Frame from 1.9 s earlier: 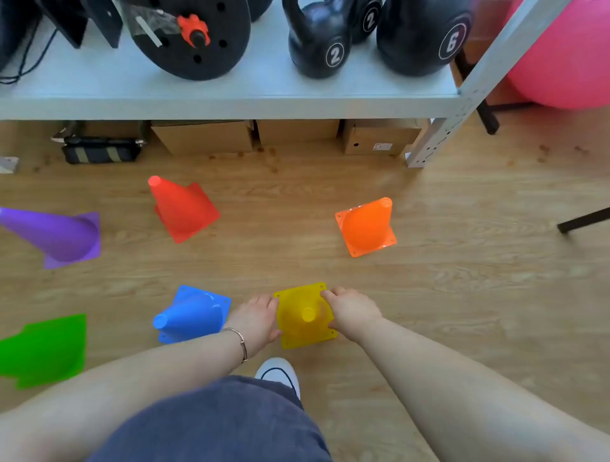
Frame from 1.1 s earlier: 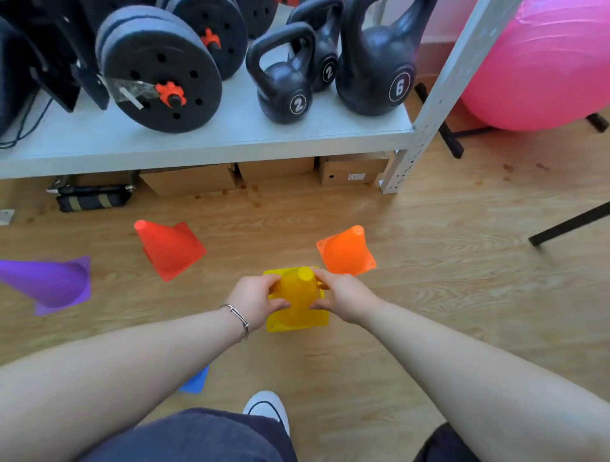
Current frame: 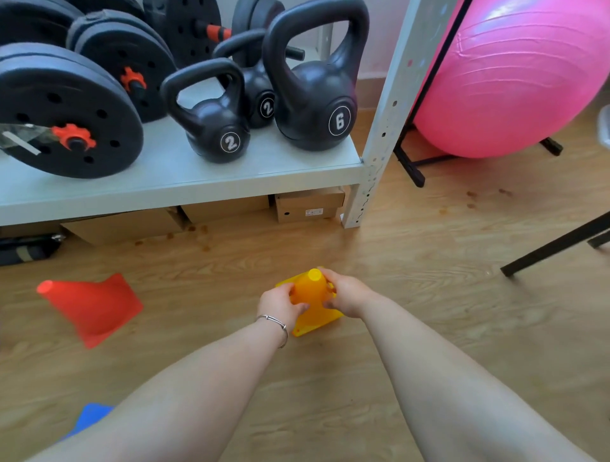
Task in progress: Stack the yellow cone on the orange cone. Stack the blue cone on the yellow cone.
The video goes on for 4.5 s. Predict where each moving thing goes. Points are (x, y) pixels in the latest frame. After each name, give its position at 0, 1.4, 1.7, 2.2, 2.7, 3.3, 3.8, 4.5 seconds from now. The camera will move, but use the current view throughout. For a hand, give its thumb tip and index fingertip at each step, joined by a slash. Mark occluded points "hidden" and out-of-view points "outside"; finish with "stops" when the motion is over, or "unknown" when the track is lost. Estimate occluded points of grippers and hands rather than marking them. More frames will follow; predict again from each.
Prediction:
yellow cone: (311, 299) (227, 360) (217, 369) stops
blue cone: (91, 419) (91, 419) (91, 419) (91, 419) (91, 419) (93, 453) (88, 418) (180, 339)
left hand: (309, 305)/(293, 284) (200, 378)/(194, 343) (161, 381)/(157, 336) (172, 365)/(179, 326) outside outside/(53, 449) outside/(47, 419) (139, 364)/(141, 321)
right hand: (325, 305)/(320, 266) (232, 375)/(255, 332) (215, 385)/(230, 337) (251, 358)/(248, 326) (148, 332)/(137, 299) (109, 461)/(102, 420) (78, 441)/(79, 388) (169, 352)/(168, 300)

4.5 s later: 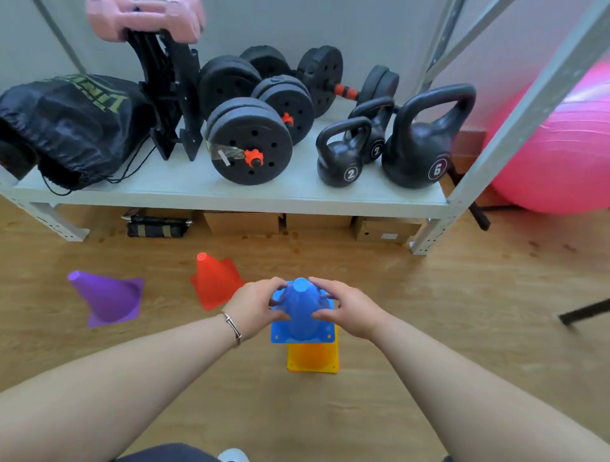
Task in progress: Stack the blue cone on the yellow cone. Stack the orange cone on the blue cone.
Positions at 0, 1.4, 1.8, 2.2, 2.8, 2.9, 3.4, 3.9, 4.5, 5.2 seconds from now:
blue cone: (302, 311) (309, 353) (309, 353) (309, 353) (309, 353) (309, 353) (309, 353) (309, 353) (309, 353) hidden
red-orange cone: (215, 280) (215, 280) (215, 280) (215, 280) (215, 280) (215, 280) (216, 282) (235, 276) (308, 301) (313, 341)
left hand: (289, 317)/(290, 289) (285, 332)/(286, 303) (263, 291)/(249, 252) (199, 295)/(178, 255) (191, 293)/(179, 267) (194, 294)/(183, 268) (209, 291)/(202, 274) (225, 289)/(221, 264) (292, 310)/(295, 278) (299, 351)/(302, 320)
right hand: (314, 313)/(310, 278) (338, 317)/(344, 286) (310, 288)/(322, 248) (260, 279)/(269, 239) (231, 268)/(230, 245) (231, 267)/(228, 249) (230, 283)/(231, 265) (241, 281)/(243, 254) (315, 308)/(322, 279) (320, 354)/(326, 324)

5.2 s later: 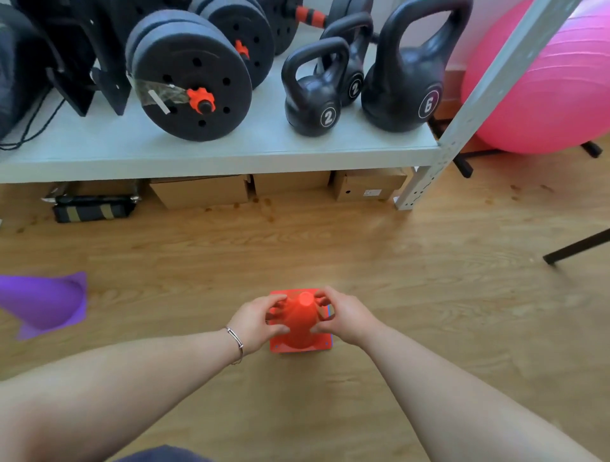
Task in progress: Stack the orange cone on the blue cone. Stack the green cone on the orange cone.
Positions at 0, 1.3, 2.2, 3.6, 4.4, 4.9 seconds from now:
green cone: outside outside outside outside (110, 321) (262, 287)
left hand: (287, 334)/(286, 298) (275, 312)/(261, 281) outside outside (95, 348)/(77, 300) (255, 311)/(239, 257)
right hand: (312, 334)/(315, 299) (334, 292)/(328, 269) (77, 318)/(56, 278) (23, 448)/(12, 408) (138, 329)/(113, 279) (280, 300)/(276, 247)

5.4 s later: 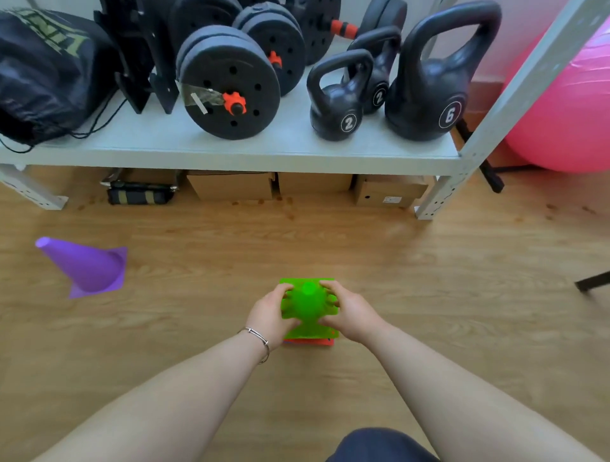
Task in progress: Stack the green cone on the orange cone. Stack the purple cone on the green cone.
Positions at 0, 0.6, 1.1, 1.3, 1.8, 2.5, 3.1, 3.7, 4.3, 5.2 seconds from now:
green cone: (309, 307) (310, 315) (312, 320) (310, 328) stops
purple cone: (88, 267) (88, 267) (88, 267) (88, 267) (88, 267) (88, 267) (88, 267) (87, 272) (141, 256) (310, 297)
left hand: (300, 324)/(294, 288) (305, 330)/(299, 297) (300, 331)/(297, 298) (289, 317)/(287, 288) (232, 246)/(209, 203) (45, 302)/(32, 263) (56, 278)/(56, 258) (67, 286)/(68, 264) (123, 268)/(127, 239) (291, 311)/(295, 277)
right hand: (319, 323)/(321, 283) (322, 328)/(325, 292) (330, 322)/(327, 291) (332, 305)/(333, 273) (284, 241)/(294, 198) (133, 248)/(142, 208) (88, 263)/(102, 241) (95, 277)/(104, 253) (143, 267)/(148, 233) (315, 313)/(319, 278)

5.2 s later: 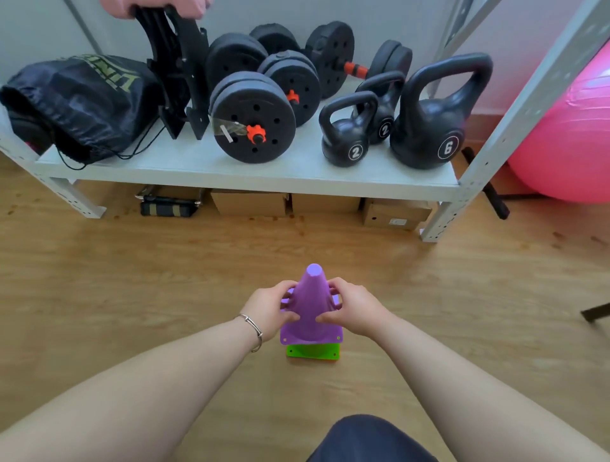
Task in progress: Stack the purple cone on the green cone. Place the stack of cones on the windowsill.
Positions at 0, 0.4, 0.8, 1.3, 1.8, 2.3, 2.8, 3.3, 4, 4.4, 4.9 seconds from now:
purple cone: (313, 307) (314, 329) (313, 331) (312, 332) (308, 326) (339, 309) outside hidden hidden hidden hidden
left hand: (295, 318)/(300, 287) (301, 341)/(303, 311) (296, 343)/(301, 315) (282, 322)/(293, 335) (277, 315)/(284, 322) (284, 299)/(305, 284) outside/(407, 13) unknown
right hand: (316, 321)/(322, 290) (321, 345)/(328, 318) (327, 346)/(329, 322) (337, 323)/(338, 326) (330, 321)/(328, 328) (378, 305)/(359, 301) unknown

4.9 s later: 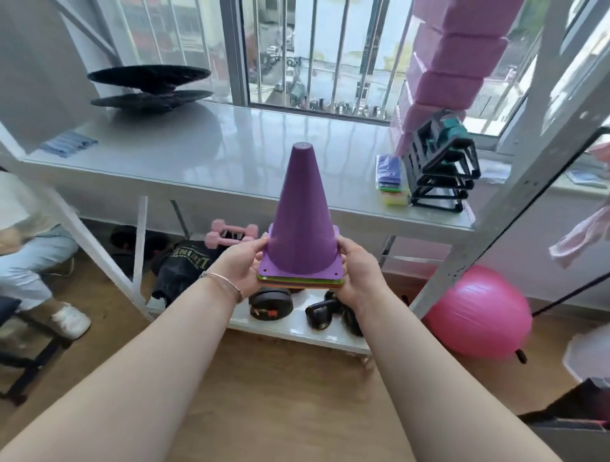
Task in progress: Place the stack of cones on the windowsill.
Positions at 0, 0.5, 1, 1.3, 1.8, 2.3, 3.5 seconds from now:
green cone: (300, 281) (295, 235) (284, 186) (288, 170) (299, 153) (301, 142) (303, 131)
purple cone: (302, 221) (303, 182) (293, 140) (297, 127) (304, 114) (307, 109) (309, 99)
light orange cone: (300, 285) (295, 239) (283, 189) (287, 172) (299, 155) (301, 144) (303, 133)
left hand: (270, 237)/(282, 240) (279, 200)/(285, 202) (264, 167)/(276, 159) (271, 153)/(282, 140) (281, 137)/(293, 133) (284, 124)/(295, 126) (286, 121)/(295, 122)
right hand: (328, 241)/(320, 239) (325, 198)/(318, 209) (317, 163)/(317, 161) (321, 154)/(318, 146) (320, 144)/(315, 141) (323, 136)/(319, 133) (324, 125)/(318, 123)

